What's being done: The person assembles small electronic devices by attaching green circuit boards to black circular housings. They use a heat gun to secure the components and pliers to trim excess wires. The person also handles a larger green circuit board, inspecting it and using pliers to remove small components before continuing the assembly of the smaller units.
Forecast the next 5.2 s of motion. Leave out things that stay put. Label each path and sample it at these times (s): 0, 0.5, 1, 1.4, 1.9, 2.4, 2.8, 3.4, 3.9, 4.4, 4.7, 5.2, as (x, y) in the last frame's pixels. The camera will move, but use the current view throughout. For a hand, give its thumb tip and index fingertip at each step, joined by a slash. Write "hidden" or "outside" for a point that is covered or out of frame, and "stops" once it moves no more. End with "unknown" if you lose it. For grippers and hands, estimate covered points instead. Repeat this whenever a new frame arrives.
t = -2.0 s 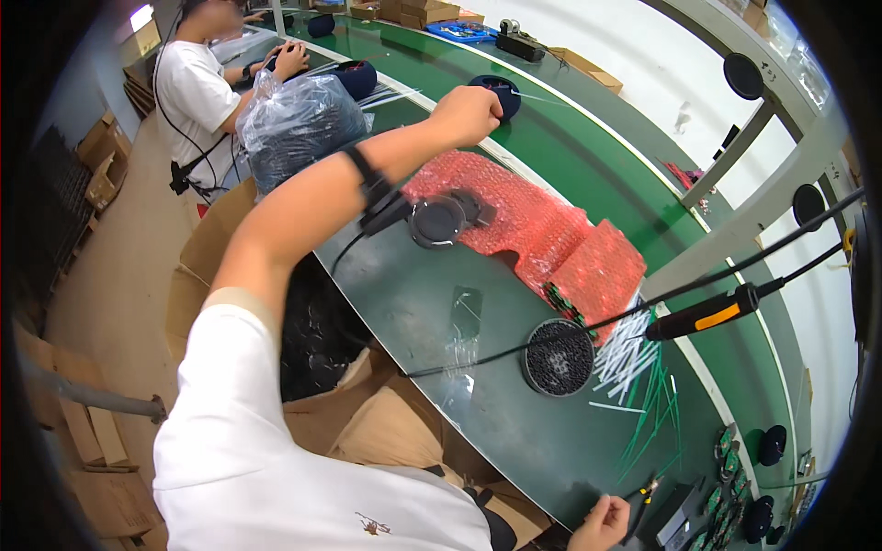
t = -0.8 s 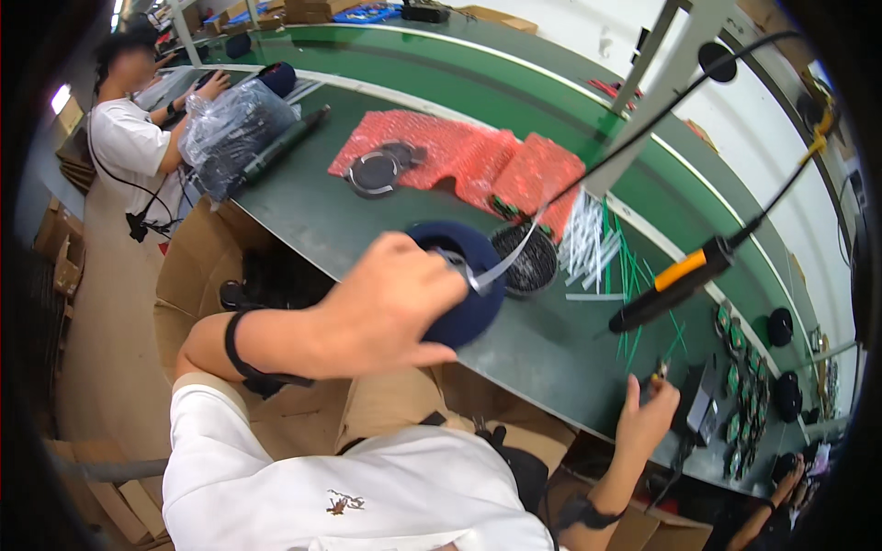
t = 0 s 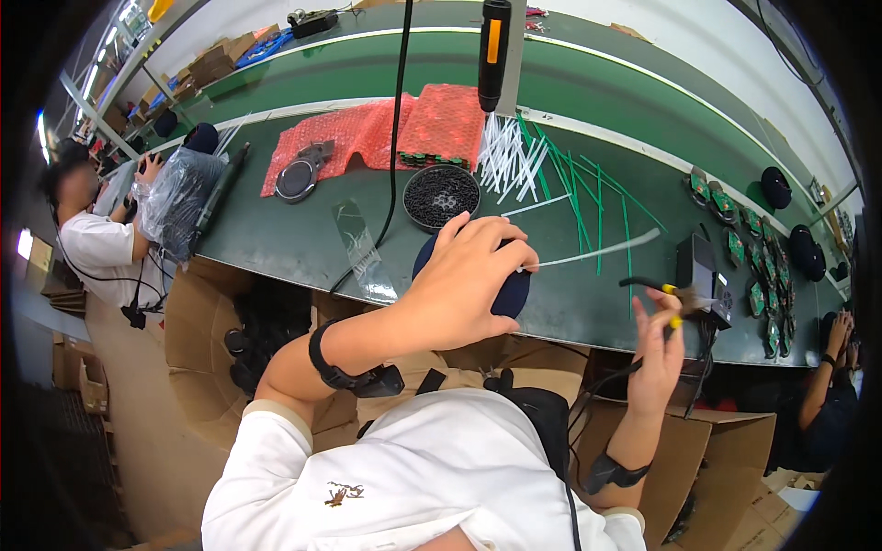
navy round speaker housing: (482, 273) (484, 278) (481, 285) (484, 289) (482, 281) (564, 251) (624, 104) (587, 85) (600, 81) stops
yellow and black cutting pliers: (673, 303) (585, 315) (548, 299) (554, 302) (592, 269) (598, 269) (601, 269) (601, 269) (620, 260) (617, 250) (612, 240) (612, 240)
white zip tie tail: (604, 251) (595, 233) (604, 261) (606, 279) (479, 200) hidden hidden hidden hidden hidden hidden hidden
black round plastic cover: (296, 178) (296, 178) (296, 178) (296, 178) (296, 178) (296, 178) (296, 178) (307, 171) (434, 273) (482, 269) stops
circuit board stack in red bubble wrap: (444, 125) (444, 125) (444, 125) (444, 125) (444, 125) (444, 125) (444, 125) (444, 125) (444, 125) (444, 125) (446, 123) (475, 98)
left hand: (504, 322)/(530, 266) (500, 319)/(518, 257) (501, 322)/(522, 264) (528, 292)/(526, 271) (455, 213)/(450, 213) (445, 241)/(443, 218) (457, 289)/(457, 279) (315, 190)/(292, 162) (385, 252)/(416, 245) (379, 135)/(379, 139) (431, 134)/(415, 145) (469, 89)/(473, 109)
right hand: (656, 323)/(653, 295) (567, 328)/(572, 322) (551, 314)/(545, 278) (548, 307)/(550, 284) (569, 297)/(588, 250) (584, 312)/(616, 266) (640, 127)/(652, 108) (609, 113)/(613, 92) (626, 283)/(635, 278) (578, 207)/(575, 204) (475, 175)/(481, 162) (459, 124)/(490, 105)

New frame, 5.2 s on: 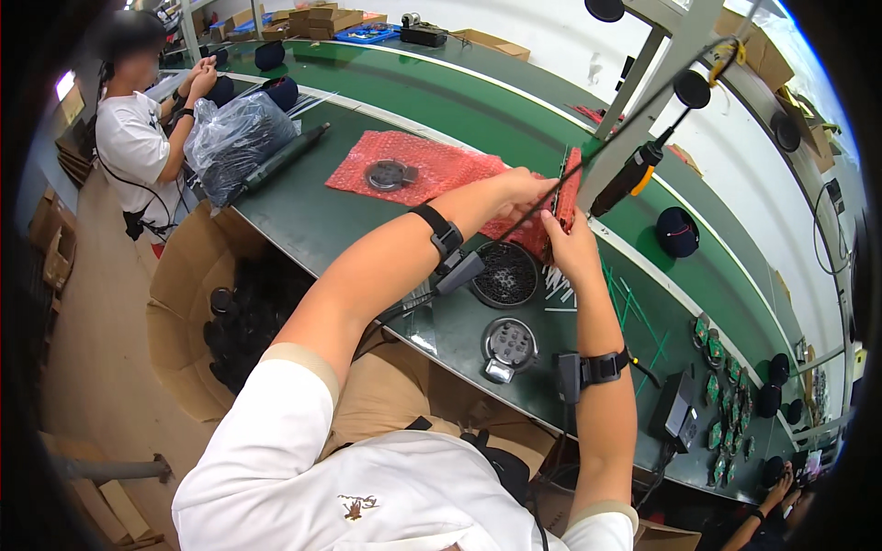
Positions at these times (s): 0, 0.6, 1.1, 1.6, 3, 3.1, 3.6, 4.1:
yellow and black cutting pliers: (639, 368) (639, 368) (639, 368) (627, 364) (553, 432) (552, 436) (560, 417) (561, 413)
circuit board stack in red bubble wrap: (564, 197) (556, 195) (550, 191) (550, 225) stops
green circuit board panel: hidden (540, 185) (463, 144) (454, 320) (530, 327) (529, 330) (527, 334) (527, 343)
left hand: (556, 181)/(549, 198) (545, 179)/(548, 194) (445, 141)/(452, 137) (423, 358)/(430, 309) (509, 377)/(499, 319) (510, 378)/(501, 320) (503, 382)/(494, 329) (490, 369)/(491, 343)
right hand: (540, 213)/(567, 204) (541, 212)/(568, 209) (529, 213)/(556, 211) (618, 373)/(637, 372) (522, 447)/(517, 436) (522, 450)/(513, 442) (537, 425)/(537, 408) (535, 421)/(534, 408)

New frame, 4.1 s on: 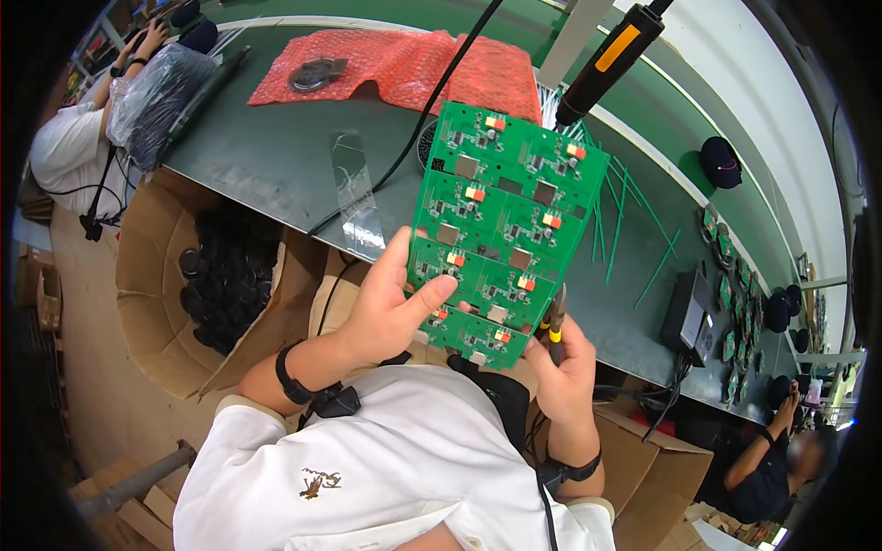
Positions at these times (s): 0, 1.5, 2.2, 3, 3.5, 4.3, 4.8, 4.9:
yellow and black cutting pliers: (554, 332) (554, 324) (565, 314) (546, 316) (558, 267) (513, 333) (587, 315) (621, 254)
green circuit board panel: (502, 237) (488, 274) (486, 287) (466, 290) (482, 289) (441, 236) (438, 269) (444, 269)
thin green board edge strip: hidden hidden hidden hidden (545, 313) (519, 245) (641, 247) hidden
left hand: (453, 277)/(452, 242) (427, 256)/(454, 236) (430, 263)/(458, 242) (422, 238)/(450, 231) (422, 222)/(457, 214) (364, 175)/(401, 171) (387, 190)/(419, 195) (394, 194)/(426, 196)
right hand: (525, 336)/(522, 319) (521, 332)/(519, 312) (533, 323)/(523, 310) (521, 315)/(517, 300) (540, 279)/(527, 263) (498, 347)/(499, 336) (576, 311)/(566, 304) (610, 260)/(609, 257)

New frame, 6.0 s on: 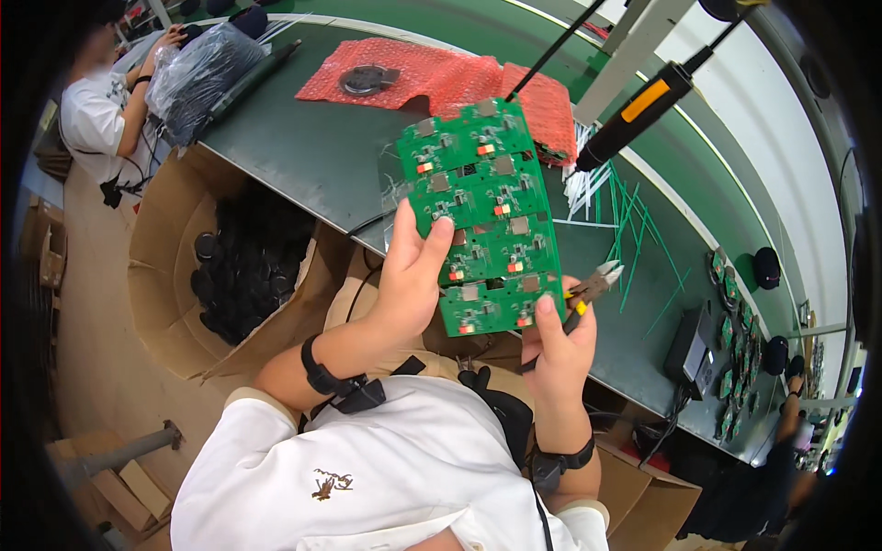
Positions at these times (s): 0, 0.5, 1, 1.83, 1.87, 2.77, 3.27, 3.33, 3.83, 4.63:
yellow and black cutting pliers: (579, 300) (545, 330) (538, 331) (504, 356) (502, 355) (512, 322) (529, 305) (528, 306) (526, 310) (541, 294)
green circuit board panel: (481, 218) (483, 213) (489, 211) (480, 209) (479, 209) (483, 236) (484, 224) (484, 225) (484, 242) (484, 238)
left hand: (437, 217)/(452, 191) (449, 200)/(445, 172) (449, 193)/(443, 166) (439, 175)/(443, 159) (442, 177)/(448, 163) (438, 192)/(446, 200) (434, 196)/(432, 186) (435, 197)/(431, 186) (438, 201)/(450, 199) (436, 221)/(443, 213)
right hand: (542, 300)/(553, 281) (520, 338)/(523, 316) (514, 340)/(513, 326) (488, 374)/(482, 367) (489, 380)/(481, 373) (491, 341)/(485, 330) (509, 318)/(509, 313) (509, 318)/(509, 312) (501, 327)/(496, 307) (519, 306)/(516, 294)

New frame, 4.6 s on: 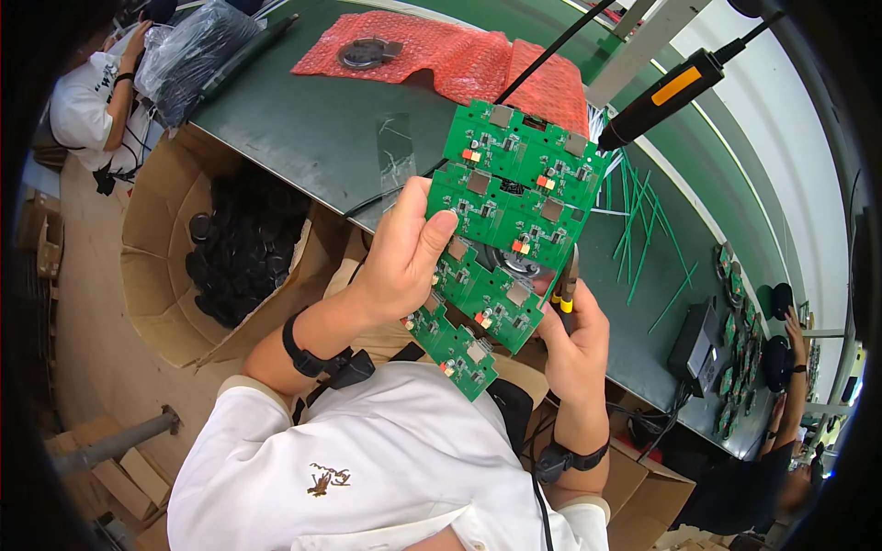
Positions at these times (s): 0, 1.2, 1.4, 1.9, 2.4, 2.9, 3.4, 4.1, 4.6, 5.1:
yellow and black cutting pliers: (564, 300) (583, 343) (561, 338) (573, 331) (663, 284) (666, 205) (666, 225) stops
green circuit board panel: (503, 231) (555, 206) (514, 210) (523, 254) (460, 197) (349, 115) (534, 273) (550, 284) hidden hidden
small green circuit board: hidden hidden hidden hidden hidden hidden hidden hidden (488, 222) (398, 118)
small green circuit board: hidden hidden hidden hidden hidden hidden hidden hidden (543, 285) (574, 290)
thin green board edge strip: hidden (591, 290) (558, 289) (549, 335) (639, 298) (624, 207) hidden hidden hidden hidden
left hand: (453, 214)/(459, 203) (334, 87)/(295, 56) (493, 212)/(489, 150) (511, 264)/(515, 211) (442, 220)/(435, 157) (353, 144)/(338, 103) (510, 289)/(531, 229) (527, 278)/(542, 244) (484, 228)/(498, 191) (453, 198)/(455, 156)
right hand: (535, 303)/(532, 289) (556, 341)/(554, 336) (536, 339)/(536, 333) (543, 331)/(541, 321) (642, 280)/(635, 282) (660, 206)/(671, 204) (560, 281)/(558, 262) (549, 279)/(555, 279) (550, 282)/(549, 268) (585, 286)/(592, 269)

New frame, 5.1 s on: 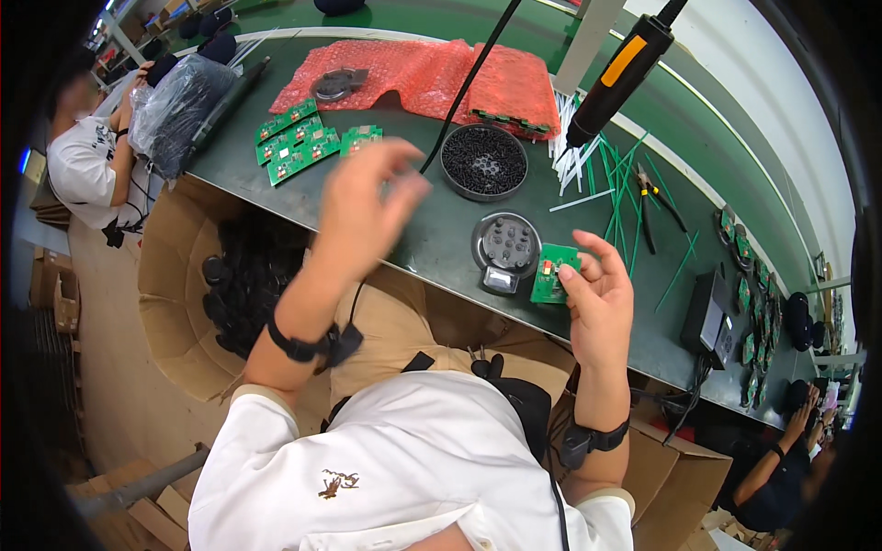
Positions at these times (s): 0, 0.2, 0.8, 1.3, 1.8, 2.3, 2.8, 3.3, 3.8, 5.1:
black round plastic cover: (506, 248) (503, 246) (506, 272) (510, 277) (528, 278) (530, 279) (526, 280) (525, 282) (517, 287) (529, 255)
small green circuit board: (555, 274) (550, 267) (531, 276) (525, 273) hidden hidden hidden hidden hidden (520, 287)
left hand: (422, 204)/(417, 164) (491, 297)/(497, 263) (506, 326)/(507, 258) (499, 309)/(512, 274) (517, 295)/(522, 264) (520, 293)/(525, 264) (518, 293)/(523, 266) (520, 295)/(526, 270) (514, 309)/(516, 281) (501, 348)/(516, 297)
right hand: (566, 267)/(571, 249) (567, 264)/(574, 244) (546, 280)/(554, 255) (540, 305)/(543, 265) (540, 291)/(548, 270) (540, 294)/(549, 274) (539, 296)/(547, 279) (536, 292)/(547, 278) (531, 300)/(544, 290) (531, 302)/(541, 274)

